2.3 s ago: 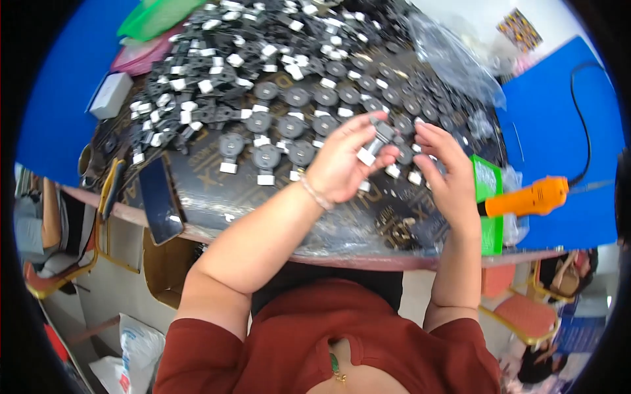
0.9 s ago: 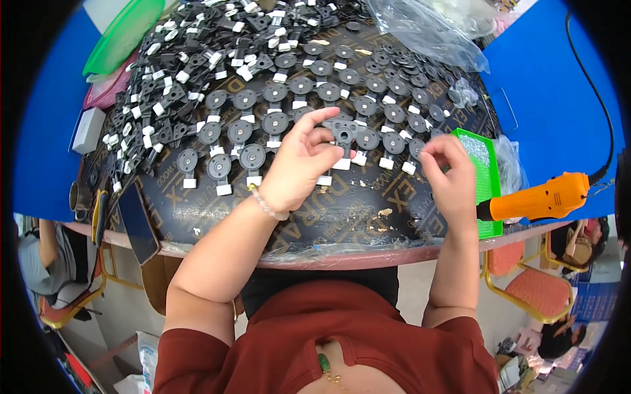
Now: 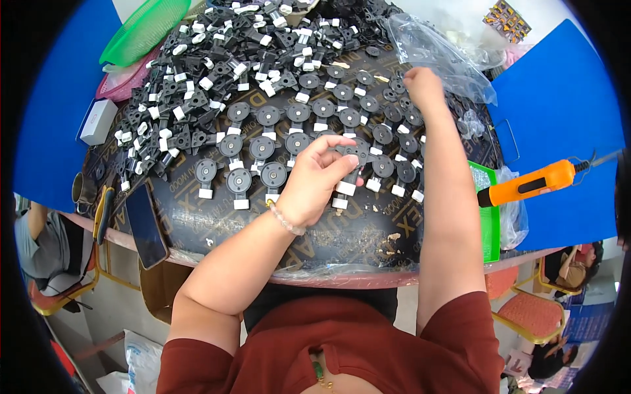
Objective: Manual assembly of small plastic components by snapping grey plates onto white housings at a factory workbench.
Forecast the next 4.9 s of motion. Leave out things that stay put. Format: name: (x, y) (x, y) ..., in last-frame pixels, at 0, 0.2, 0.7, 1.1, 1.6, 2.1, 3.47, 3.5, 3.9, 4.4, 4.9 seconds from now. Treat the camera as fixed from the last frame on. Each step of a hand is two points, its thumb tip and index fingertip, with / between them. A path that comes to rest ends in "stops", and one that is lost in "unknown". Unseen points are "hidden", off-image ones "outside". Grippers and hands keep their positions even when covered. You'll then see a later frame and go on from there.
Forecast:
dark plastic housing with white tab: hidden hidden hidden hidden hidden hidden (291, 80) (290, 79) (281, 85) (339, 156) (345, 163)
left hand: (354, 159)/(354, 144) (353, 159)/(354, 144) (355, 155)/(353, 139) (352, 151)/(350, 137) (342, 151)/(350, 136) (347, 154)/(356, 138) (352, 158)/(359, 142) (351, 157)/(358, 141) (308, 134)/(333, 129) (331, 139)/(357, 141) (341, 158)/(364, 154)
right hand: (404, 82)/(407, 78) (385, 96)/(398, 87) (387, 92)/(392, 84) (407, 67)/(405, 64) (358, 163)/(367, 130) (363, 175)/(365, 140) (316, 73)/(311, 61) (303, 78)/(299, 68) (290, 95)/(283, 81) (439, 210)/(440, 205) (437, 218)/(441, 215)

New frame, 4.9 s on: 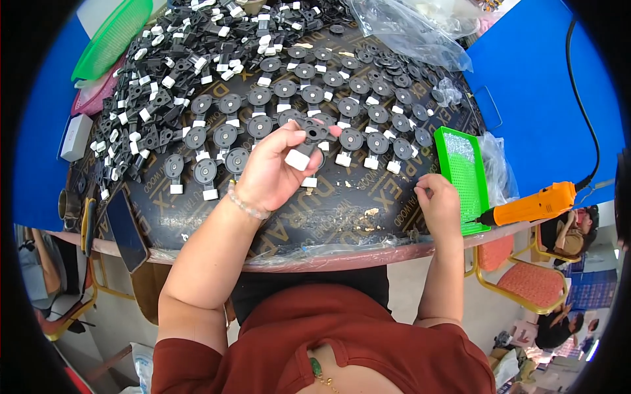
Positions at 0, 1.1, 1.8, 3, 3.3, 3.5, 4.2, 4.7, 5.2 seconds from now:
dark plastic housing with white tab: (309, 139) (333, 151) (336, 156) (343, 164) (339, 163) (339, 166) (323, 155) (312, 138) (316, 144)
round grey plastic plate: hidden hidden hidden hidden hidden hidden hidden (332, 102) (327, 119)
left hand: (302, 133)/(328, 127) (329, 150)/(334, 129) (335, 159)/(339, 136) (340, 165)/(346, 142) (340, 164)/(346, 141) (338, 165)/(346, 145) (332, 152)/(336, 139) (317, 132)/(319, 119) (306, 126)/(322, 118)
right hand: (419, 189)/(422, 185) (424, 185)/(427, 177) (419, 177)/(421, 170) (402, 165)/(402, 155) (351, 154)/(351, 144) (377, 126)/(382, 121) (435, 95)/(442, 93) (347, 123)/(350, 86) (340, 141)/(339, 104)

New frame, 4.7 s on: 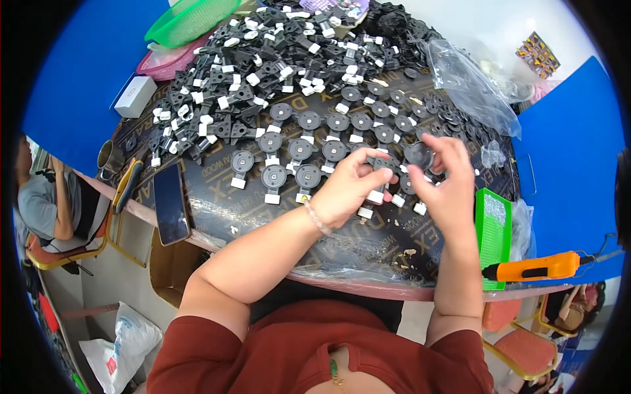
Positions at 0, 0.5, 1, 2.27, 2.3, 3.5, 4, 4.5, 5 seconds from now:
dark plastic housing with white tab: (382, 175) (384, 181) (387, 193) (211, 175) stops
dark plastic housing with white tab: (245, 131) (245, 131) (245, 131) (246, 129) (247, 130) (392, 169) (394, 179) (390, 179) (380, 176)
round grey plastic plate: (419, 156) (407, 167) (397, 179) hidden hidden (211, 167) stops
left hand: (388, 171)/(390, 160) (380, 163)/(393, 159) (378, 160)/(398, 166) (237, 135)/(236, 120) (241, 137)/(240, 121) (392, 170)/(393, 148) (394, 182)/(398, 157) (391, 173)/(395, 159) (386, 170)/(390, 158)
right hand: (416, 170)/(426, 139) (406, 185)/(414, 153) (405, 196)/(403, 164) (427, 184)/(431, 156) (433, 183)/(438, 156) (457, 248)/(459, 244) (425, 174)/(423, 173) (480, 145)/(477, 136) (456, 136)/(467, 134)

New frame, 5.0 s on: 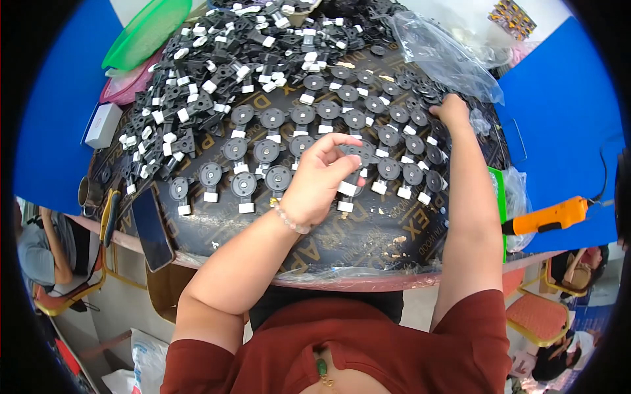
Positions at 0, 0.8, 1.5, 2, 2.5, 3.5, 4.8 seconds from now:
dark plastic housing with white tab: (355, 165) (364, 163) (367, 177) (358, 197) (211, 226) (207, 217) (207, 217)
dark plastic housing with white tab: hidden hidden hidden hidden hidden (195, 117) (361, 165)
round grey plastic plate: hidden (374, 141) (373, 158) (366, 179) (212, 218) (206, 210) (206, 210)
left hand: (359, 159)/(362, 145) (354, 146)/(362, 137) (356, 151)/(368, 142) (362, 169)/(363, 158) (210, 215)/(206, 203) (193, 117)/(185, 112) (356, 160)/(361, 131)
right hand: (434, 110)/(446, 106) (382, 151)/(381, 138) (370, 179)/(379, 143) (365, 201)/(372, 157) (368, 192)/(367, 164) (385, 175)/(386, 153) (451, 180)/(452, 179)

